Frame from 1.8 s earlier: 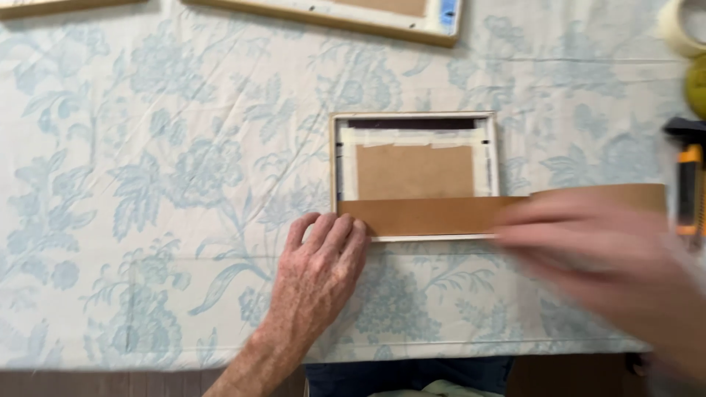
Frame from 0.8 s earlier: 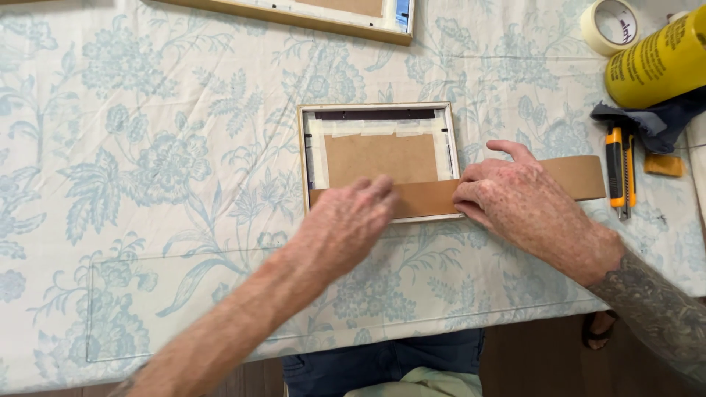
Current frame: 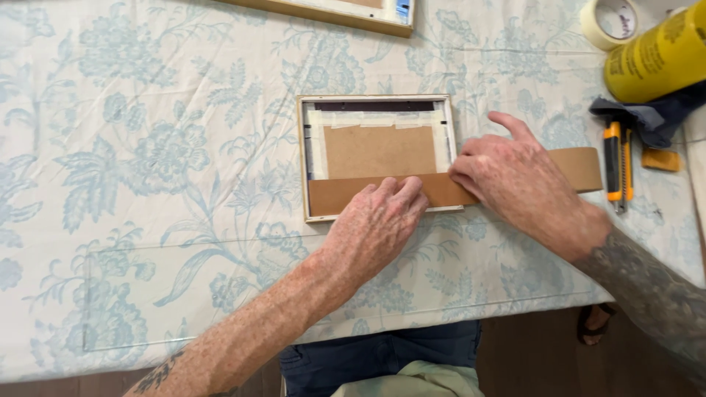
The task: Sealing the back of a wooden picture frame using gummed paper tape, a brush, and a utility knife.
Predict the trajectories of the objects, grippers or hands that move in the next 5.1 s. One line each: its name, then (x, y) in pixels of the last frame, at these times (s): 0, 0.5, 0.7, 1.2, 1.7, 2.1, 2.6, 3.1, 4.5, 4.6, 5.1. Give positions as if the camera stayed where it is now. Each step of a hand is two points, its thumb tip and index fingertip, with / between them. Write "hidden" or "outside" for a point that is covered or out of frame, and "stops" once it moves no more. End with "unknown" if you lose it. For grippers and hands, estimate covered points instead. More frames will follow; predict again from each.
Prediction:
brown gummed paper tape roll: (569, 169) (569, 169) (569, 169) (569, 169) (569, 169) (569, 169) (569, 169) (646, 178) outside stops
left hand: (400, 212)/(412, 203) (398, 212)/(410, 200) (398, 213)/(410, 199) (398, 214)/(411, 199) (395, 213)/(411, 197) (392, 210)/(409, 197) (425, 199)/(404, 194) (474, 189)/(478, 187) (610, 214)/(605, 194) (608, 201)/(594, 181) (606, 182)/(595, 172)
right hand: (453, 176)/(464, 184) (454, 177)/(468, 179) (455, 192)/(466, 191) (453, 189)/(467, 189) (462, 172)/(475, 172) (452, 164)/(464, 169) (504, 173)/(515, 151) (572, 200)/(641, 135) (620, 211)/(612, 195) (626, 196)/(606, 185) (663, 188)/(611, 174)

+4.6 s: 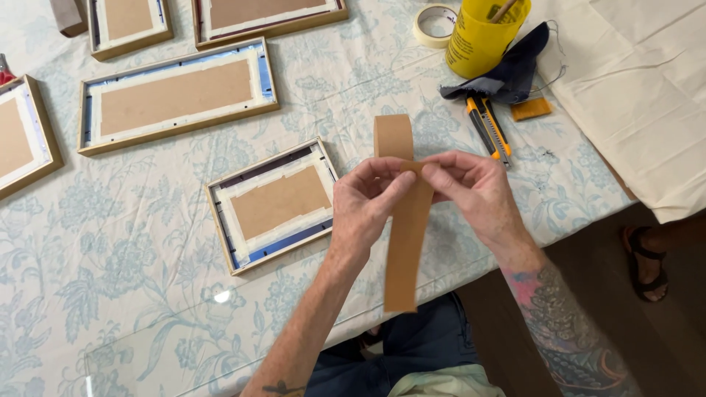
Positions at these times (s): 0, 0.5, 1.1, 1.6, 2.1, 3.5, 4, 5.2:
orange and black utility knife: (488, 128) (488, 128) (488, 128) (488, 128) (488, 128) (477, 147) (499, 174) (519, 198)
left hand: (415, 178)/(406, 166) (402, 165)/(399, 160) (408, 170)/(407, 165) (397, 196)/(399, 192) (405, 197)/(407, 196) (395, 205)/(392, 197) (383, 201)/(380, 189) (370, 198)/(385, 202)
right hand: (424, 169)/(419, 165) (448, 152)/(420, 155) (422, 178)/(422, 174) (457, 187)/(454, 184) (411, 200)/(412, 197) (481, 133)/(472, 125) (516, 204)/(494, 167) (497, 217)/(501, 179)

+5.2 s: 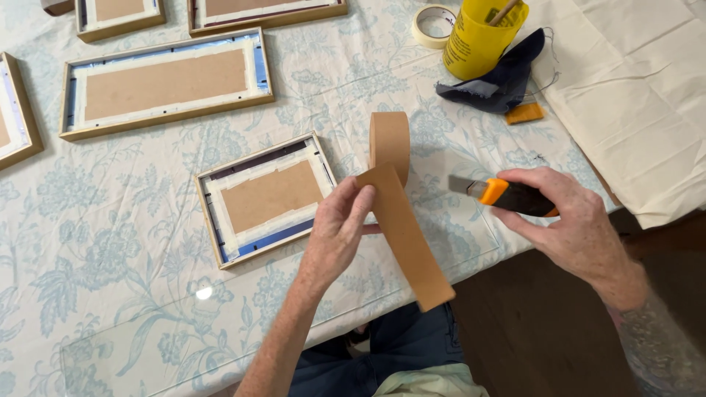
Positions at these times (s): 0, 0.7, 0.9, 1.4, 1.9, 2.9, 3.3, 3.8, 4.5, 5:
brown gummed paper tape roll: (389, 143) (389, 143) (389, 143) (389, 143) (389, 143) (389, 143) (389, 143) (378, 118) (382, 114) (390, 115)
brown paper tape strip: hidden hidden hidden hidden (392, 265) (379, 196) (375, 155) (294, 253) (310, 274) (310, 274)
orange and black utility knife: (516, 196) (477, 199) (471, 195) (476, 182) (478, 185) (498, 155) (501, 140) stops
left hand: (370, 192)/(384, 197) (383, 193)/(388, 195) (393, 200)/(395, 190) (407, 206)/(402, 196) (412, 212)/(405, 199) (393, 156)/(392, 144) (378, 106)/(373, 89) (257, 219)/(240, 199) (275, 263)/(236, 239) (402, 159)/(374, 80)
right hand: (494, 214)/(501, 177) (480, 217)/(467, 178) (474, 214)/(459, 174) (479, 202)/(463, 159) (484, 207)/(467, 161) (489, 167)/(489, 136) (415, 142)/(402, 108) (381, 116)/(384, 77) outside (462, 35)/outside

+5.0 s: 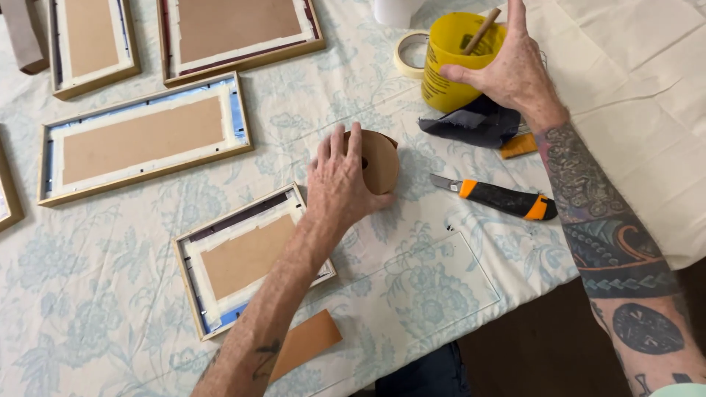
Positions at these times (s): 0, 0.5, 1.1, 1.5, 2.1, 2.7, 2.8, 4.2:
brown gummed paper tape roll: (372, 163) (350, 140) (313, 131) (307, 144) stops
yellow plastic container: (460, 61) (434, 131) (401, 162) (405, 162) (404, 181) (415, 186) (421, 185) (411, 166)
foam brush with wooden handle: (480, 33) (480, 33) (480, 33) (401, 159) (394, 179) (414, 174) (422, 163) (462, 229)
left hand: (391, 203)/(355, 123) (372, 185)/(342, 101) (332, 172)/(315, 91) (424, 205)/(383, 129) (419, 212)/(381, 146) (418, 221)/(391, 149) (422, 220)/(394, 148) (207, 360)/(200, 354)
right hand: (444, 72)/outside (428, 167)/(474, 46) (391, 199)/(423, 96) (406, 138)/(409, 119) (383, 182)/(388, 163) (408, 179)/(411, 163) (402, 161)/(418, 160) (459, 247)/(448, 239)

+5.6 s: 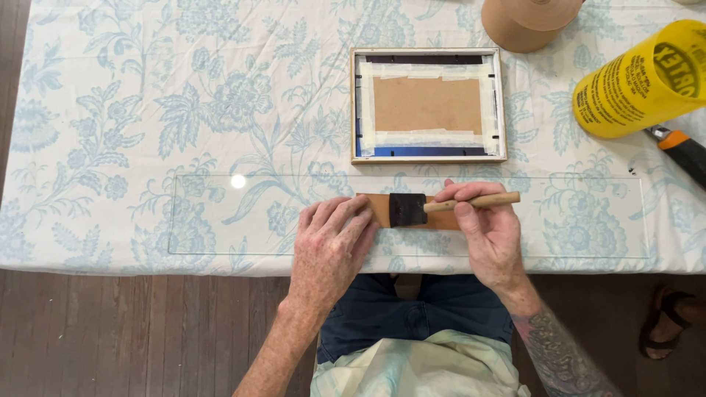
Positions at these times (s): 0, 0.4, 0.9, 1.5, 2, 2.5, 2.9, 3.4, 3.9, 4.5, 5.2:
foam brush with wooden handle: (447, 205) (450, 208) (546, 215) (440, 214) (611, 214) (520, 210) (633, 193) (410, 207) (331, 199) (332, 198) (351, 194)
left hand: (374, 218)/(371, 214) (373, 217)/(372, 213) (373, 215)/(373, 213) (368, 215)/(369, 215) (367, 216)/(366, 217) (368, 219)/(366, 218) (376, 223)/(372, 219) (500, 285)/(457, 233) (499, 284)/(454, 235) (496, 285)/(455, 237) (484, 276)/(457, 234)
right hand: (460, 202)/(457, 198) (455, 205)/(456, 203) (550, 215)/(552, 209) (445, 222)/(442, 212) (616, 209)/(624, 202) (520, 217)/(518, 201) (637, 185)/(638, 173) (403, 221)/(410, 210) (331, 206)/(331, 198) (326, 206)/(329, 197) (360, 199)/(351, 184)

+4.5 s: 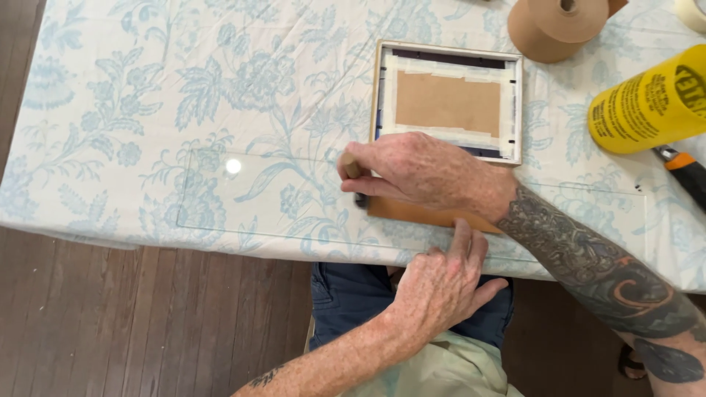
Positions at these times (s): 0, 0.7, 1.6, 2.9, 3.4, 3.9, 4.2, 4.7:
brown paper tape strip: (430, 215) (436, 214) (489, 220) (476, 169) (474, 143) (448, 143) stops
foam brush with wooden handle: (356, 182) (378, 178) (686, 70) stops
left hand: (506, 283)/(469, 234) (494, 274)/(471, 231) (474, 237)/(493, 241) (402, 210)/(389, 158) (399, 145)/(401, 114) (398, 135)/(402, 99) (394, 135)/(398, 103) (392, 137)/(396, 106)
right hand: (352, 188)/(355, 179) (391, 182)/(383, 167) (672, 89)/(699, 85) (535, 163)/(552, 161) (548, 146)/(552, 143) (510, 151)/(513, 149) stops

